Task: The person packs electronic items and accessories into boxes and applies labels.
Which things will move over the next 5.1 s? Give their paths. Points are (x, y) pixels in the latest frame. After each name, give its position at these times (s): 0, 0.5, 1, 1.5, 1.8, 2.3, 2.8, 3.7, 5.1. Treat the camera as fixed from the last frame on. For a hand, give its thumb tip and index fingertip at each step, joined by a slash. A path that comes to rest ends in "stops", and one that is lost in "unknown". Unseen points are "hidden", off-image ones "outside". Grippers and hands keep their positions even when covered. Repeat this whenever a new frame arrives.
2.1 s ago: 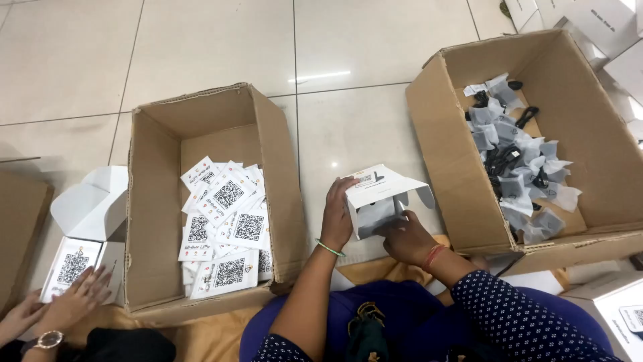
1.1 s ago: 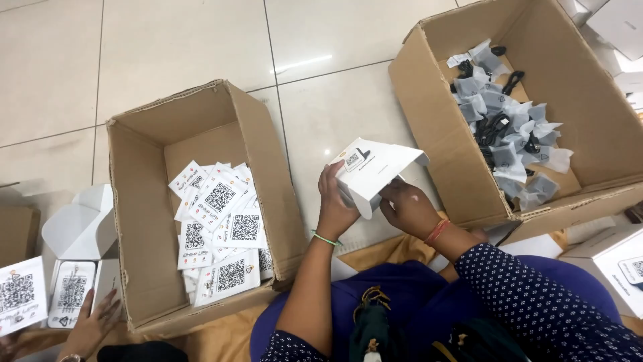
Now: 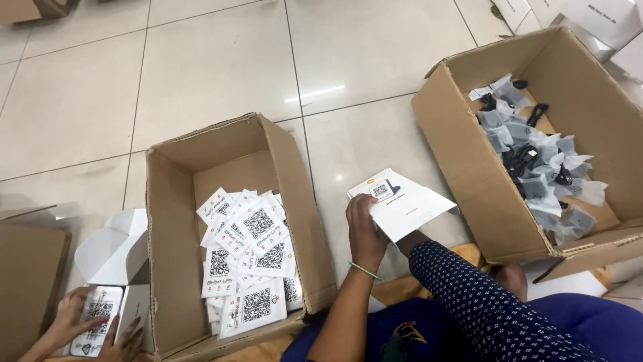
white product box: (398, 203) (397, 204) (396, 205) (400, 216) (411, 214) (411, 214) (398, 220) (398, 222) (406, 230)
wrapped charger with black cable: hidden hidden (405, 244) (441, 222) (447, 189) hidden hidden hidden hidden
left hand: (388, 222)/(374, 199) (385, 221)/(372, 198) (387, 224)/(374, 201) (365, 235)/(382, 215) (454, 195)/(443, 169) (518, 177)/(499, 151) (387, 252)/(360, 227) (374, 232)/(361, 212) (375, 231)/(369, 224)
right hand: (366, 212)/(360, 200) (367, 220)/(362, 206) (417, 247)/(417, 234) (439, 228)/(430, 220) (459, 186)/(449, 183) (561, 161)/(534, 148) (428, 222)/(416, 185) (420, 210)/(416, 194) (427, 202)/(423, 204)

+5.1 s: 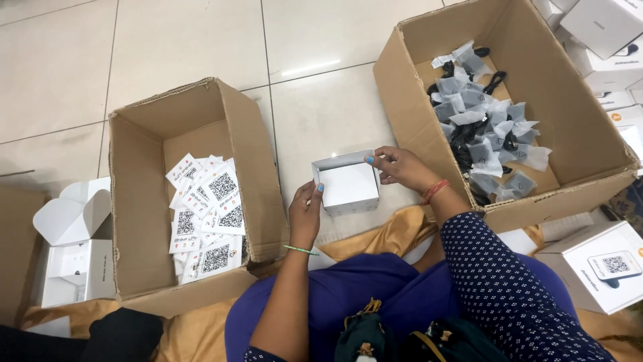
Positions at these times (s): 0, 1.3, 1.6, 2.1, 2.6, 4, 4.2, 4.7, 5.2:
white product box: (347, 184) (352, 185) (350, 189) (352, 181) (345, 183) outside outside outside outside
left hand: (320, 187)/(319, 182) (326, 196)/(321, 184) (312, 183)/(315, 176) (329, 196)/(322, 173) (339, 196)/(318, 185) (614, 241)/(580, 216) (608, 240)/(573, 213) (562, 194)/(548, 171) (437, 175)/(426, 157)
right hand: (369, 158)/(370, 162) (380, 194)/(372, 161) (370, 165)/(368, 166) (375, 191)/(367, 168) (357, 201)/(374, 177) (640, 293)/outside (637, 290)/outside (630, 279)/outside (505, 220)/(537, 184)

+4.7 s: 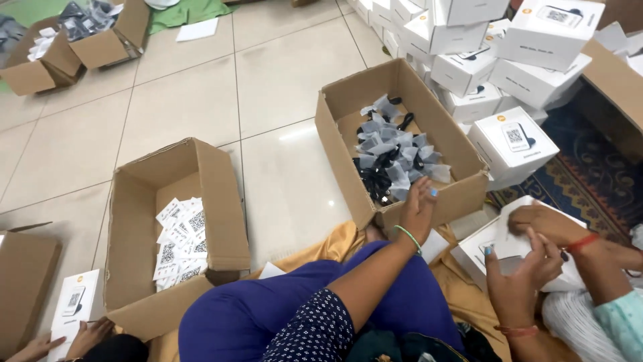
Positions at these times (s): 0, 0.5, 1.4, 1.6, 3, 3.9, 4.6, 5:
white product box: (78, 302) (78, 302) (78, 302) (78, 302) (78, 302) (78, 302) outside outside
left hand: (435, 195)/(427, 179) (338, 189)/(332, 177) (349, 169)/(343, 150) (389, 162)/(400, 144) (389, 142)/(388, 129) outside outside outside
right hand: (485, 255)/(529, 231) (370, 214)/(382, 182) (351, 145)/(360, 133) (392, 141)/(402, 134) (373, 140)/(376, 135) (250, 222)/(245, 208) outside outside

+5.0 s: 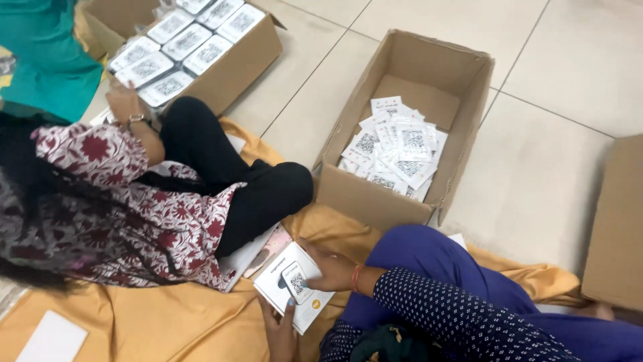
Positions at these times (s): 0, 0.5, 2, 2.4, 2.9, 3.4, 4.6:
white product box: (295, 286) (509, 206) (552, 191) (558, 190) (577, 197) (570, 202) (571, 215)
left hand: (291, 301)/(260, 287) (465, 216)/(464, 173) (516, 206)/(532, 186) (513, 198)/(525, 178) (517, 218)/(549, 188) (528, 198)/(548, 181) (543, 216)/(543, 186)
right hand: (312, 287)/(303, 238) (511, 212)/(514, 165) (526, 229)/(517, 230) (551, 215)/(537, 216) (617, 211)/(580, 203) (526, 243)/(528, 230) (525, 230)/(527, 224)

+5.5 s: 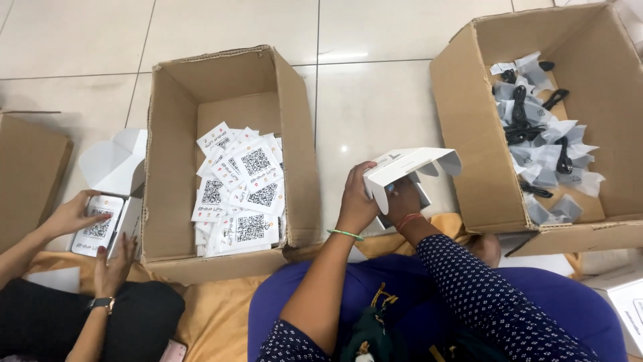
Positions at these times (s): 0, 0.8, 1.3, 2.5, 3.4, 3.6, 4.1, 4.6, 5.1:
white product box: (404, 183) (404, 184) (402, 194) (460, 198) (402, 183) (398, 181) (399, 182) (398, 184) (393, 192)
wrapped charger with black cable: hidden hidden (448, 231) (580, 152) stops
left hand: (390, 192)/(373, 164) (390, 187)/(374, 163) (392, 212)/(368, 165) (560, 164)/(560, 119) (385, 207)/(362, 163) (381, 204)/(362, 160) (381, 209)/(367, 164) (370, 197)/(351, 160) (368, 200)/(349, 162)
right hand: (381, 195)/(380, 180) (386, 192)/(390, 184) (458, 246)/(443, 218) (601, 152)/(555, 136) (421, 199)/(406, 179) (403, 206)/(391, 194) (401, 206)/(386, 193) (437, 179)/(452, 129) (411, 194)/(409, 154)

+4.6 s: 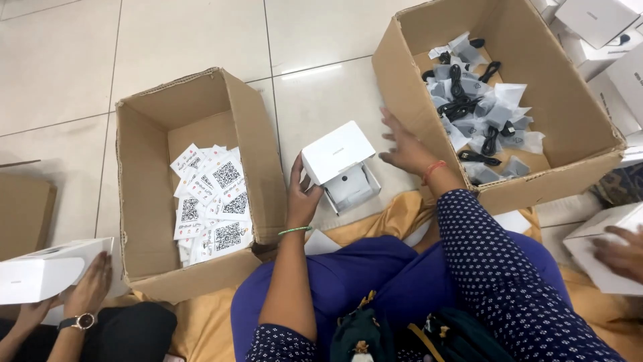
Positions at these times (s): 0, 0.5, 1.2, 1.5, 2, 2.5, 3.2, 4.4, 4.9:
white product box: (342, 166) (339, 174) (345, 178) (347, 177) (341, 165) (340, 165) (342, 170) (338, 169) (343, 147)
left hand: (324, 184)/(301, 154) (324, 187)/(300, 156) (317, 189)/(316, 173) (336, 197)/(326, 181) (312, 176)/(308, 168) (309, 173)/(313, 174) (308, 180)/(312, 174) (312, 186)/(300, 180) (328, 176)/(316, 158)
right hand: (380, 157)/(382, 109) (360, 174)/(350, 139) (394, 194)/(357, 160) (376, 211)/(358, 155) (367, 156)/(365, 145) (364, 160)/(365, 147) (367, 161)/(366, 146) (363, 159)/(378, 132) (359, 158)/(367, 130)

